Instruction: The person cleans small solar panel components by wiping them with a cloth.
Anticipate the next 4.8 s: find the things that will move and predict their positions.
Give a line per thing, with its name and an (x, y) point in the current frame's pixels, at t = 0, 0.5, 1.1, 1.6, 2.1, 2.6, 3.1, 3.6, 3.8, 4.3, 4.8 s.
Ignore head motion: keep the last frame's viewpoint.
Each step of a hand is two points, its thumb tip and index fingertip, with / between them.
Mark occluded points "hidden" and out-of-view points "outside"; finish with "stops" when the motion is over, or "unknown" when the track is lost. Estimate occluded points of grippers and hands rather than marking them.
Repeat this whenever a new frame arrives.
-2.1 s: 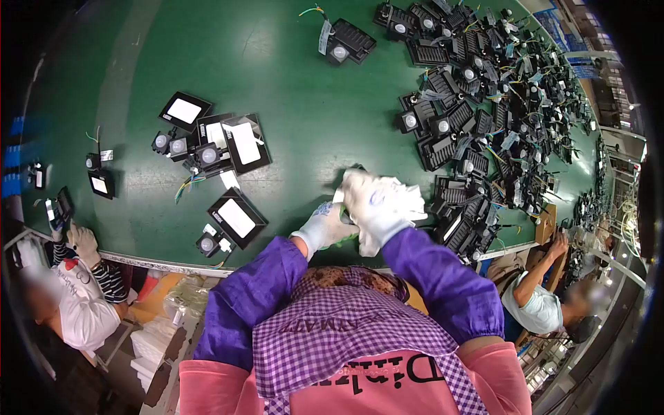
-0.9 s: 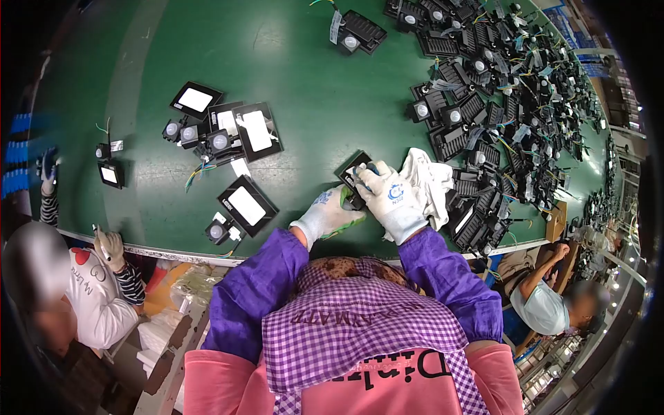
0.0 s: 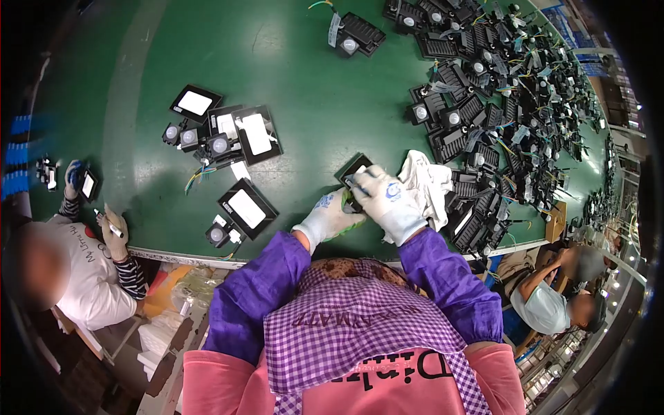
black floodlight with white panel and sensor: (359, 182) (366, 186) (367, 185) (366, 184) (368, 183) (358, 185) (342, 169) (342, 173) (344, 176) (345, 172) (347, 177)
white cloth: (424, 188) (424, 188) (424, 188) (424, 188) (424, 188) (424, 188) (424, 188) (424, 188) (424, 188) (424, 188) (408, 195)
small blue scraper knife: (355, 185) (403, 210) (378, 187) (383, 181) (388, 175) (393, 170) (338, 162) hidden hidden hidden hidden
left hand: (360, 216)/(354, 197) (368, 218)/(361, 203) (376, 219)/(373, 205) (377, 223)/(378, 208) (387, 223)/(377, 204) (354, 215)/(351, 196) (336, 195)/(334, 187) (338, 196)/(333, 182) (337, 196)/(332, 183) (340, 198)/(336, 185) (346, 198)/(338, 190)
right hand: (356, 191)/(357, 179) (403, 197)/(400, 199) (377, 190)/(380, 177) (356, 181)/(361, 169) (363, 179)/(368, 169) (385, 178)/(384, 168) (336, 172)/(334, 162) (336, 172)/(336, 162) (343, 166)/(345, 158) (333, 173)/(337, 163) (399, 182)/(411, 167)

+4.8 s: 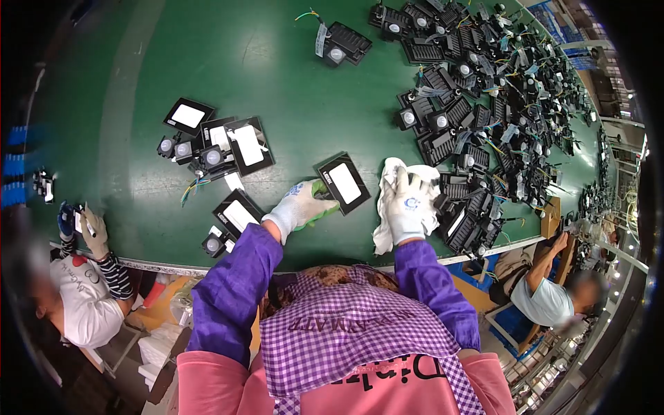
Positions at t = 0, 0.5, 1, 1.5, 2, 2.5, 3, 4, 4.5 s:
black floodlight with white panel and sensor: (338, 185) (335, 178) (340, 178) (344, 189) (339, 189) (343, 191) (348, 192) (350, 193) (345, 194)
white cloth: (399, 199) (355, 171) (366, 200) (366, 186) (367, 190) (363, 199) (381, 195) (372, 183) (385, 215)
small blue scraper knife: hidden hidden hidden hidden hidden hidden (366, 159) (343, 162) (378, 176)
left hand: (338, 205)/(330, 198) (337, 195)/(328, 191) (338, 197)/(329, 187) (342, 203)/(331, 196) (340, 202)/(333, 199) (337, 192)/(328, 188) (342, 200)/(330, 200) (347, 201)/(331, 197) (338, 193)/(322, 163)
right hand: (390, 187)/(401, 171) (346, 144)/(347, 132) (357, 173)/(359, 165) (355, 156)/(357, 149) (335, 171)/(336, 161) (330, 172)/(329, 160) (357, 169)/(356, 159) (345, 168)/(347, 170) (369, 180)/(376, 175)

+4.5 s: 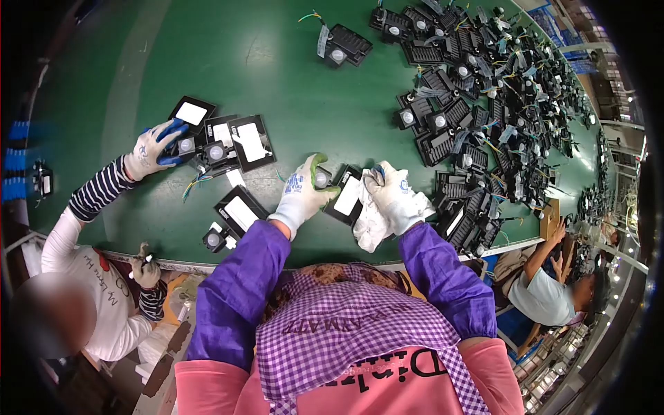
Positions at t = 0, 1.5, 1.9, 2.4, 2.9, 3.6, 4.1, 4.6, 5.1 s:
black floodlight with white panel and sensor: (344, 192) (346, 194) (334, 182) (341, 200) (339, 197) (336, 194) (340, 198) (339, 198) (345, 195)
white cloth: (384, 213) (383, 209) (397, 218) (387, 224) (378, 211) (364, 188) (367, 201) (364, 198) (370, 213)
small blue scraper knife: (378, 174) hidden hidden hidden hidden (326, 163) (347, 155) (335, 163) (360, 168)
left hand: (338, 190)/(322, 161) (340, 191)/(322, 170) (311, 181)/(310, 175) (340, 205)/(337, 215) (339, 210)/(337, 216) (342, 213)/(341, 212) (339, 215)/(336, 211) (340, 215)/(336, 212) (347, 210)/(341, 209)
right hand: (368, 177)/(376, 173) (369, 182)/(377, 175) (385, 203)/(397, 187) (361, 215)/(366, 200) (368, 184)/(375, 182) (330, 165)/(334, 159) (351, 156)/(356, 160) (338, 166)/(346, 163) (357, 176)/(360, 172)

